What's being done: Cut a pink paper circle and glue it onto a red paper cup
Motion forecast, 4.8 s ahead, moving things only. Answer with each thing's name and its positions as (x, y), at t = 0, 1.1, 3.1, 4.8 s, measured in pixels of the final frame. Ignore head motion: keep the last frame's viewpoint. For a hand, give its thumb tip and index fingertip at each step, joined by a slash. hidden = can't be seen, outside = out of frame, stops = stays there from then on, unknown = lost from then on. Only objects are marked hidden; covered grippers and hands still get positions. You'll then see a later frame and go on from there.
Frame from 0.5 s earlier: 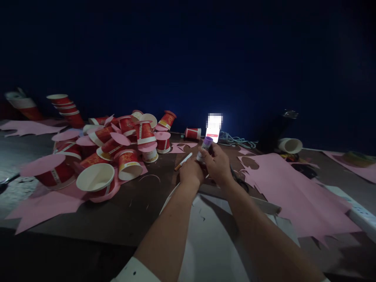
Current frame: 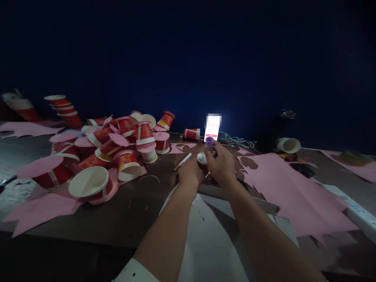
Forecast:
purple glue stick: (209, 144) (210, 147) hidden (231, 152)
red paper cup: (201, 162) (201, 162) (193, 161) (193, 161)
purple glue stick cap: hidden hidden (229, 176) (223, 162)
left hand: (207, 168)/(199, 163) (206, 168)/(198, 163) (232, 177)/(224, 175) (221, 167)/(218, 160)

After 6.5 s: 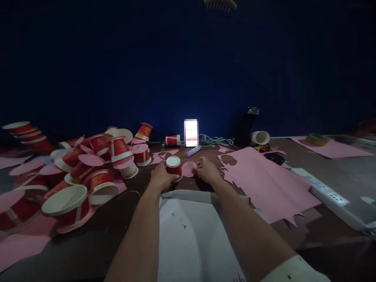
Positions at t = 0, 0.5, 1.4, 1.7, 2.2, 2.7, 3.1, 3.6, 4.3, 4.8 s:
pink paper circle: (189, 169) (185, 160) (181, 156) (179, 155) (180, 158) stops
right hand: (194, 170)/(199, 159) (197, 156)/(192, 151) (193, 160)/(188, 156) (191, 161)/(186, 157) (196, 157)/(193, 154) (191, 157)/(192, 164) (187, 160)/(188, 163) (186, 162)/(187, 165) (186, 161)/(187, 164) (182, 163)/(187, 162)

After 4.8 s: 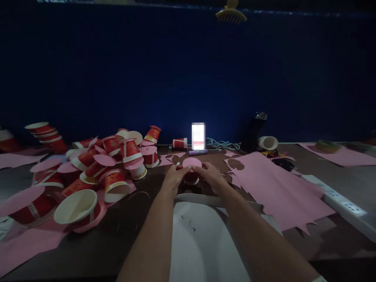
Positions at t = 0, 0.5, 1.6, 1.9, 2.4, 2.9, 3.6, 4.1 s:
red paper cup: (192, 174) (191, 173) (191, 173) (191, 173) (191, 173) (191, 173) (185, 169) (187, 170)
left hand: (193, 165)/(185, 167) (183, 158)/(181, 159) (187, 159)/(187, 156) (187, 162)/(190, 159) (184, 161)/(184, 154) (185, 165)/(188, 158) (177, 159)/(175, 152) (180, 159)/(178, 157)
right hand: (192, 166)/(196, 165) (202, 157)/(202, 155) (197, 158)/(194, 153) (194, 160)/(191, 158) (204, 158)/(203, 149) (198, 164)/(194, 159) (200, 161)/(204, 152) (195, 159)/(190, 162)

